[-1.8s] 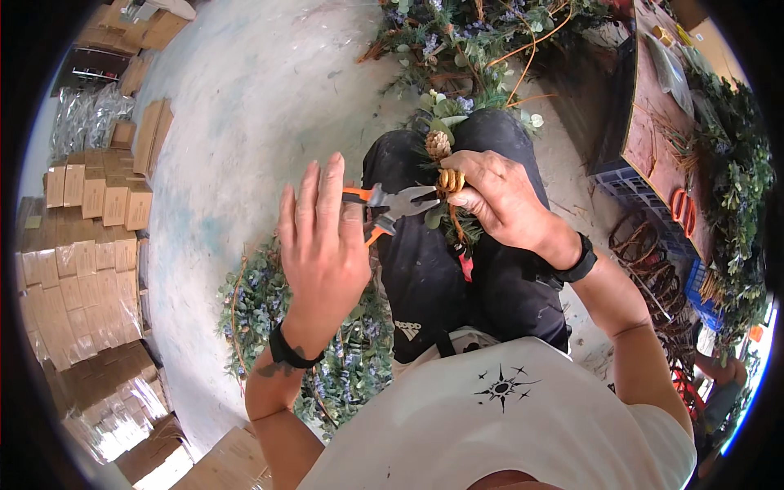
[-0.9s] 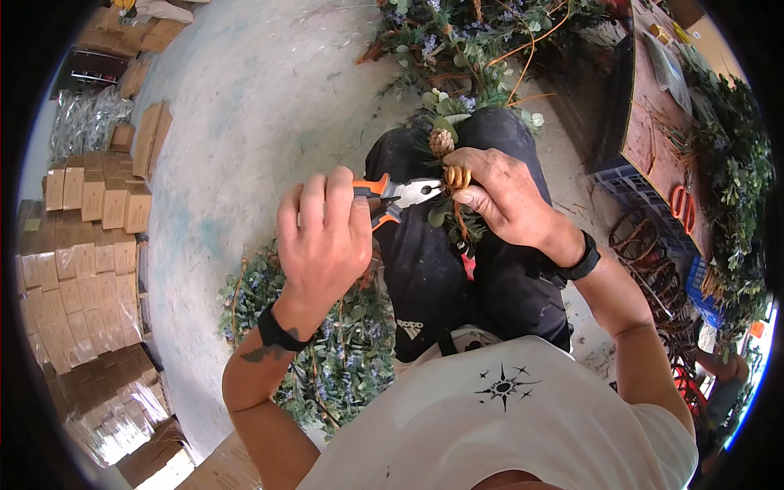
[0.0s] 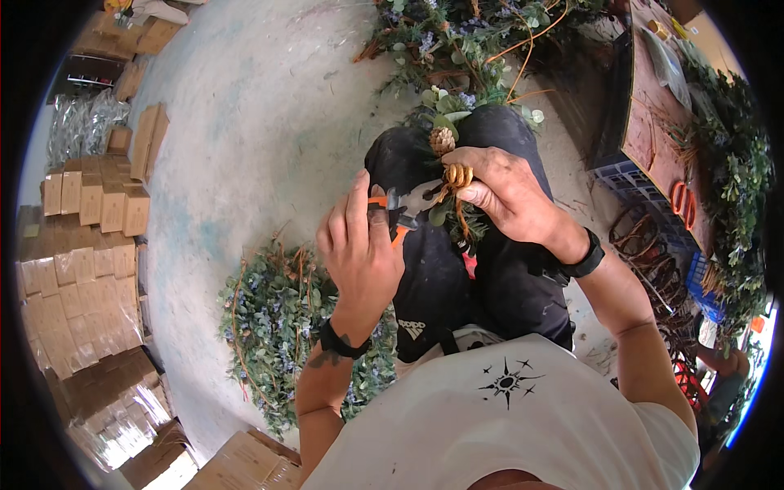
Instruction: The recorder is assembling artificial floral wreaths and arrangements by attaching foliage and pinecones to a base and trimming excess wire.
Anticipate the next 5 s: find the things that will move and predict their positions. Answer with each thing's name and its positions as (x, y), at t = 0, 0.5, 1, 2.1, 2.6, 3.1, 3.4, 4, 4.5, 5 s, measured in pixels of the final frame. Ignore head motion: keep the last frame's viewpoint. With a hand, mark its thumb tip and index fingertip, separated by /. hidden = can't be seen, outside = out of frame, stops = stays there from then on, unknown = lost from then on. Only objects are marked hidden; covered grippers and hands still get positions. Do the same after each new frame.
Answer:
orange-handled pliers: (399, 208) (396, 210) (375, 224) (415, 225) (417, 221) (420, 218) (394, 233) (447, 232) (451, 227) (455, 233)
left hand: (394, 222)/(375, 207) (397, 219)/(375, 208) (387, 254)/(387, 255) (435, 245)/(443, 241) (441, 235)/(430, 232) (437, 225)/(434, 234) (403, 248)/(394, 243) (465, 249)/(456, 250) (468, 248)/(457, 245) (469, 250)/(466, 247)
right hand: (458, 197)/(446, 157) (458, 198)/(446, 157) (457, 200)/(441, 159) (446, 200)/(435, 158) (444, 204)/(435, 160) (443, 204)/(435, 166) (450, 199)/(443, 160) (460, 193)/(451, 158) (465, 191)/(455, 158) (467, 192)/(458, 157)

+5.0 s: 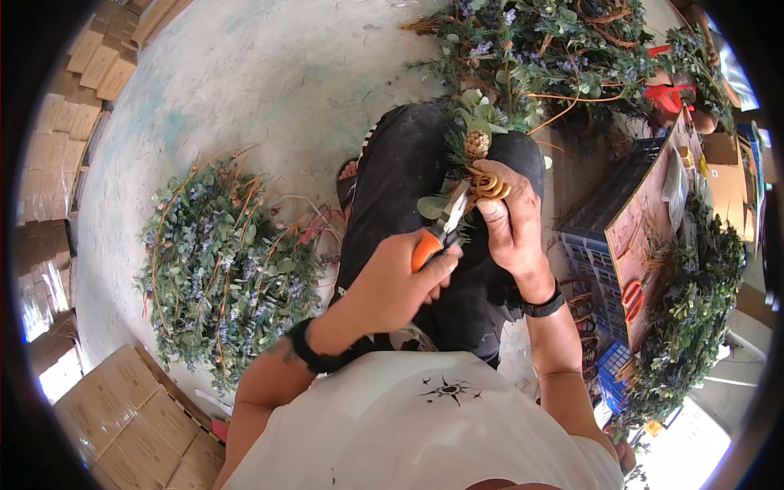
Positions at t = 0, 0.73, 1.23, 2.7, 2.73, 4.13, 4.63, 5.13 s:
orange-handled pliers: (441, 233) (442, 219) (466, 234) (535, 207) (544, 202) (632, 251) stops
foliage-decorated spiral tree with pinecone: (480, 149) (495, 148) (499, 152) (418, 130) (420, 130) outside (618, 83) (618, 83)
left hand: (450, 254)/(443, 250) (449, 247)/(450, 242) (478, 259)/(475, 255) (448, 189)/(450, 160) (447, 190)/(449, 161) unknown
right hand: (475, 201)/(481, 164) (484, 199)/(486, 164) (483, 199)/(488, 166) (530, 201)/(544, 139) (534, 200)/(546, 138) unknown

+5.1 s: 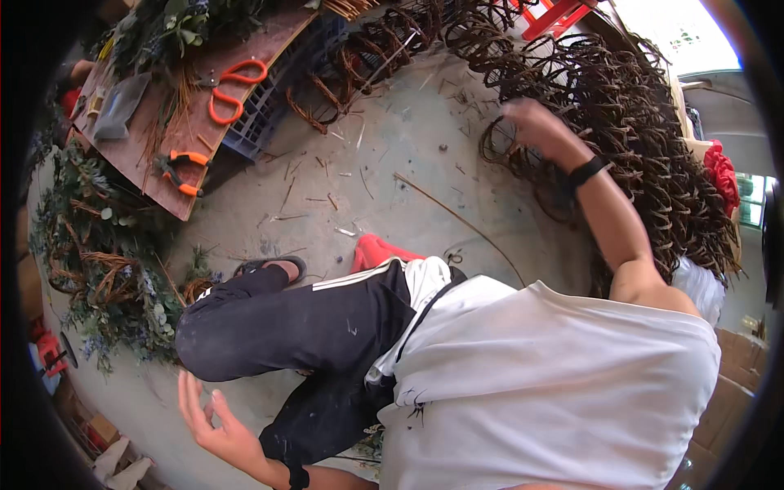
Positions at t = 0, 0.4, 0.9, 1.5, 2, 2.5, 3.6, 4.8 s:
brown vine spiral base: (337, 83) (337, 83) (337, 83) (316, 149) (306, 201) (303, 196) (215, 446) (264, 425)
nested stack of vine spirals: (380, 49) (380, 49) (380, 49) (359, 69) (347, 111) (359, 91) (389, 100) (389, 100)
left hand: (209, 397)/(185, 377) (226, 406)/(204, 389) (241, 427)/(221, 414) (223, 387)/(204, 366) (315, 208)/(281, 214) (307, 223)/(269, 219) (268, 485)/outside (255, 484)/outside
right hand: (507, 118)/(505, 111) (403, 140)/(412, 128) (399, 95)/(410, 88) (307, 203)/(310, 195) (317, 215)/(318, 217) (329, 130)/(323, 122) (178, 428)/(164, 394) outside

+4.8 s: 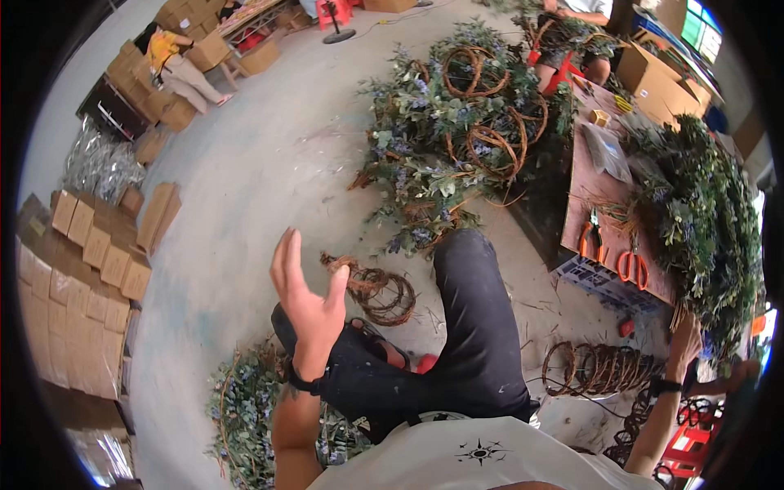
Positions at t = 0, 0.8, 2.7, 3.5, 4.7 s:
leafy garland strand with pinecone: hidden hidden (296, 431) (70, 380) (445, 231)
brown-stemmed foliage strand: (681, 316) hidden hidden (517, 80) (581, 73)

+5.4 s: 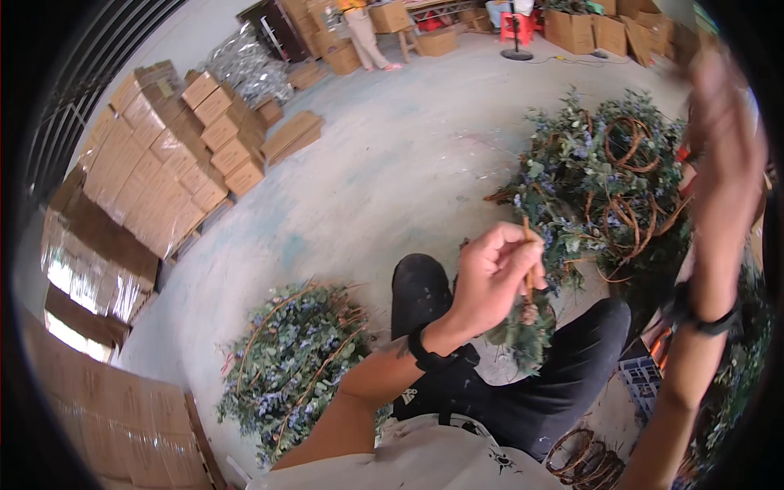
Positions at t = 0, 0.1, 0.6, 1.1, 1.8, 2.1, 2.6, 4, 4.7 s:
brown vine spiral base: (496, 308) (496, 308) (496, 308) (496, 308) (496, 308) (496, 308) (496, 308) (480, 288) (497, 286)
leafy garland strand with pinecone: (527, 325) (531, 326) (512, 337) (522, 338) (518, 340) (526, 347) (532, 350) (521, 340) (508, 328)
brown-stemmed foliage strand: (630, 164) (610, 159) (524, 263) (509, 275) (508, 280) (514, 284) (523, 294) (538, 295) (511, 282)
left hand: (532, 243)/(537, 250) (531, 250)/(531, 251) (517, 266)/(515, 265) (503, 257)/(508, 260) (503, 252)/(501, 249) (509, 258)/(518, 253) (522, 264)/(539, 262) (490, 253)/(483, 244) (509, 282)/(506, 270)
right hand: (703, 82)/(686, 53) (602, 182)/(592, 172) (529, 280)/(517, 273) (512, 288)/(504, 281) (509, 300)/(501, 291) (518, 304)/(503, 310) (526, 306)/(509, 319) (533, 308)/(521, 320) (508, 296)/(505, 300)

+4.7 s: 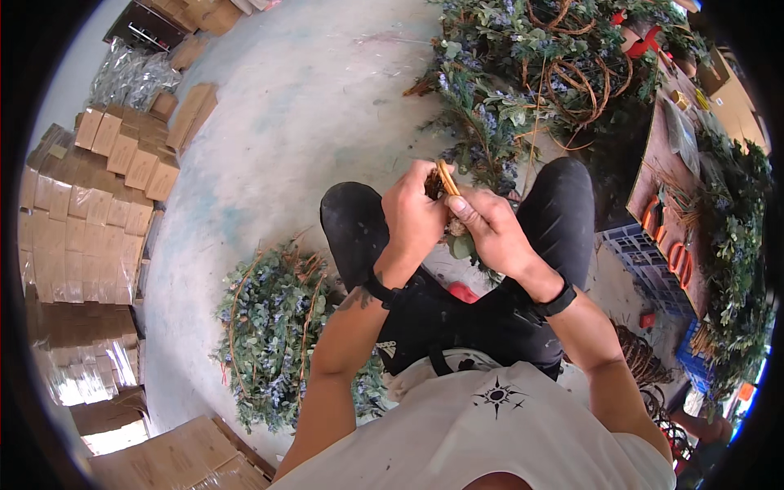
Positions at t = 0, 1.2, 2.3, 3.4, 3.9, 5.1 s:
brown vine spiral base: (436, 191) (448, 196) (451, 193) (434, 197) (451, 214) (372, 247)
leafy garland strand with pinecone: (466, 239) (464, 237) (464, 230) (436, 222) (457, 255) (374, 268)
brown-stemmed foliage strand: (450, 183) (467, 187) (460, 183) (436, 198) (460, 211) (388, 239)
left hand: (449, 181)/(440, 170) (452, 196)/(447, 160) (469, 184)/(469, 167) (417, 182)/(428, 169) (464, 204)/(467, 182) (365, 302)/(372, 298)
right hand: (452, 202)/(450, 206) (464, 206)/(453, 203) (467, 210)/(466, 201) (691, 318)/(691, 324) (694, 337)/(697, 334) (425, 313)/(407, 293)

